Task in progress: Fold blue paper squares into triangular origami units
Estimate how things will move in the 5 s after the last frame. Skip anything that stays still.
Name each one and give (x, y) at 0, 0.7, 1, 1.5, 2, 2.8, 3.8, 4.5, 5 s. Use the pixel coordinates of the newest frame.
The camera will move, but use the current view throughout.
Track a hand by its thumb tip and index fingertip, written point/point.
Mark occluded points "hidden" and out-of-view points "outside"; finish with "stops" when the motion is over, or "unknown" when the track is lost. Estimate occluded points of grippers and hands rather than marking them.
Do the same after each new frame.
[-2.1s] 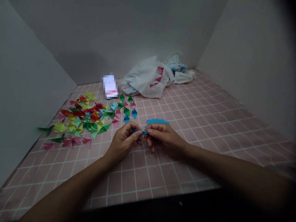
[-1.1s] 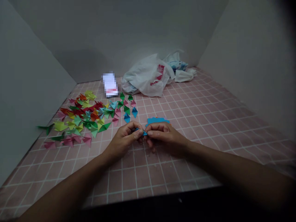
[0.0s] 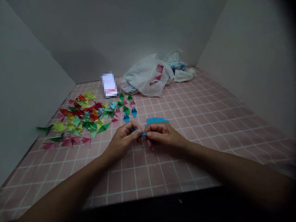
left hand: (145, 130)/(141, 134) (145, 132)/(140, 132) (145, 131)/(140, 132) (143, 129)/(141, 137) (145, 132)/(139, 142) (147, 137)/(140, 142) (147, 134)/(141, 142) (148, 134)/(143, 140) (144, 129)/(140, 130)
right hand: (144, 135)/(146, 140) (143, 135)/(146, 139) (144, 135)/(149, 141) (145, 134)/(152, 142) (144, 133)/(152, 141) (145, 132)/(152, 140) (147, 129)/(158, 139) (143, 132)/(150, 138) (147, 130)/(148, 130)

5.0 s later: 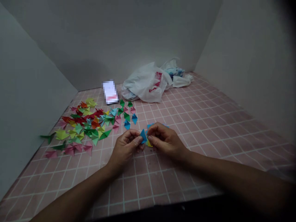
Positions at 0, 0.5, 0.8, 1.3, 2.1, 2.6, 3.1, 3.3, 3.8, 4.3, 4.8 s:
left hand: (145, 137)/(140, 137) (145, 139)/(140, 139) (144, 140)/(140, 141) (142, 139)/(141, 140) (141, 139)/(140, 141) (144, 142)/(146, 144) (142, 142)/(146, 146) (141, 141)/(145, 145) (139, 138)/(142, 142) stops
right hand: (147, 138)/(149, 137) (147, 138)/(146, 142) (146, 141)/(145, 142) (146, 139)/(145, 140) (146, 140)/(143, 141) (145, 142)/(143, 139) (145, 142)/(148, 146) (145, 141)/(147, 146) (149, 134)/(152, 139) (144, 139)/(147, 138) (145, 141)/(145, 143)

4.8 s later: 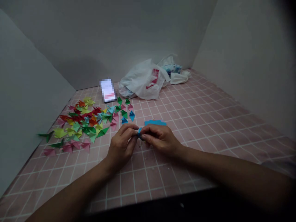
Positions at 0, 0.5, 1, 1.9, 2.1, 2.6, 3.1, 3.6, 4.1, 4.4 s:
folded blue origami paper: (140, 132) (141, 135) (141, 132) (141, 133) (143, 131) (143, 133) (143, 137) (142, 139) (141, 141) (140, 142)
left hand: (135, 135)/(139, 138) (136, 136)/(139, 140) (135, 135)/(139, 139) (135, 136)/(138, 140) (135, 135)/(138, 140) (136, 135)/(137, 136) (141, 136)/(137, 131) (142, 137)/(137, 133) (141, 135)/(140, 135) (139, 133)/(139, 132)
right hand: (141, 136)/(141, 139) (146, 136)/(146, 140) (145, 133)/(145, 130) (144, 134)/(147, 138) (144, 132)/(148, 131) (146, 134)/(146, 130) (141, 138)/(146, 138) stops

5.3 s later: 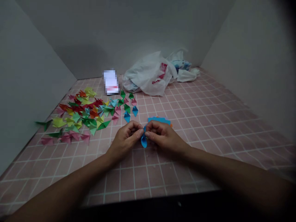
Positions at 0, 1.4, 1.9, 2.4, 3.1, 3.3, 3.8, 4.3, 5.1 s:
folded blue origami paper: (144, 139) (146, 139) (145, 140) (146, 140) (144, 134) stops
right hand: (144, 133)/(148, 135) (145, 136)/(148, 136) (145, 137)/(149, 139) (145, 133)/(149, 139) (145, 131)/(149, 135) (145, 135)/(148, 134) (148, 134)/(150, 133) stops

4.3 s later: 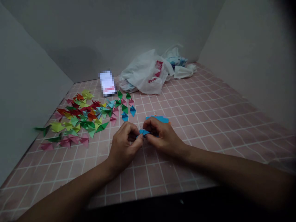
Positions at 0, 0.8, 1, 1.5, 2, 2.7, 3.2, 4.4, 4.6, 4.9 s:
left hand: (140, 134)/(138, 137) (142, 134)/(139, 132) (142, 134)/(138, 132) (141, 134)/(140, 136) (138, 130)/(135, 132) (140, 132)/(135, 134) (141, 132)/(134, 136) (143, 129)/(140, 131) stops
right hand: (148, 135)/(146, 134) (147, 135)/(146, 135) (144, 132)/(147, 133) (143, 137)/(145, 134) (141, 135)/(144, 130) (144, 133)/(145, 132) (141, 133)/(146, 134) (142, 129)/(144, 132) stops

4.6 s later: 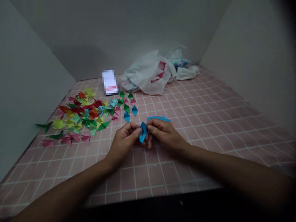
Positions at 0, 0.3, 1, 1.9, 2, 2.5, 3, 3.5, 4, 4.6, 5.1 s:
folded blue origami paper: (143, 132) (143, 133) (142, 132) (143, 135) (144, 135) (144, 137) (145, 137) (145, 137) (145, 137) (146, 138) (146, 133)
left hand: (145, 128)/(142, 131) (146, 129)/(142, 131) (146, 129)/(142, 132) (147, 131)/(143, 134) (147, 131)/(143, 133) (150, 135)/(144, 134) (151, 134)/(146, 136) (148, 130)/(145, 137) (149, 132)/(146, 136) (148, 134)/(145, 138) (144, 136)/(143, 142)
right hand: (145, 127)/(147, 132) (144, 128)/(147, 132) (145, 125)/(148, 133) (143, 129)/(147, 134) (144, 129)/(148, 134) (145, 131)/(148, 133) (146, 131)/(147, 132) (145, 130)/(148, 133) (147, 131)/(148, 132) (148, 130)/(148, 133) (149, 133)/(150, 134)

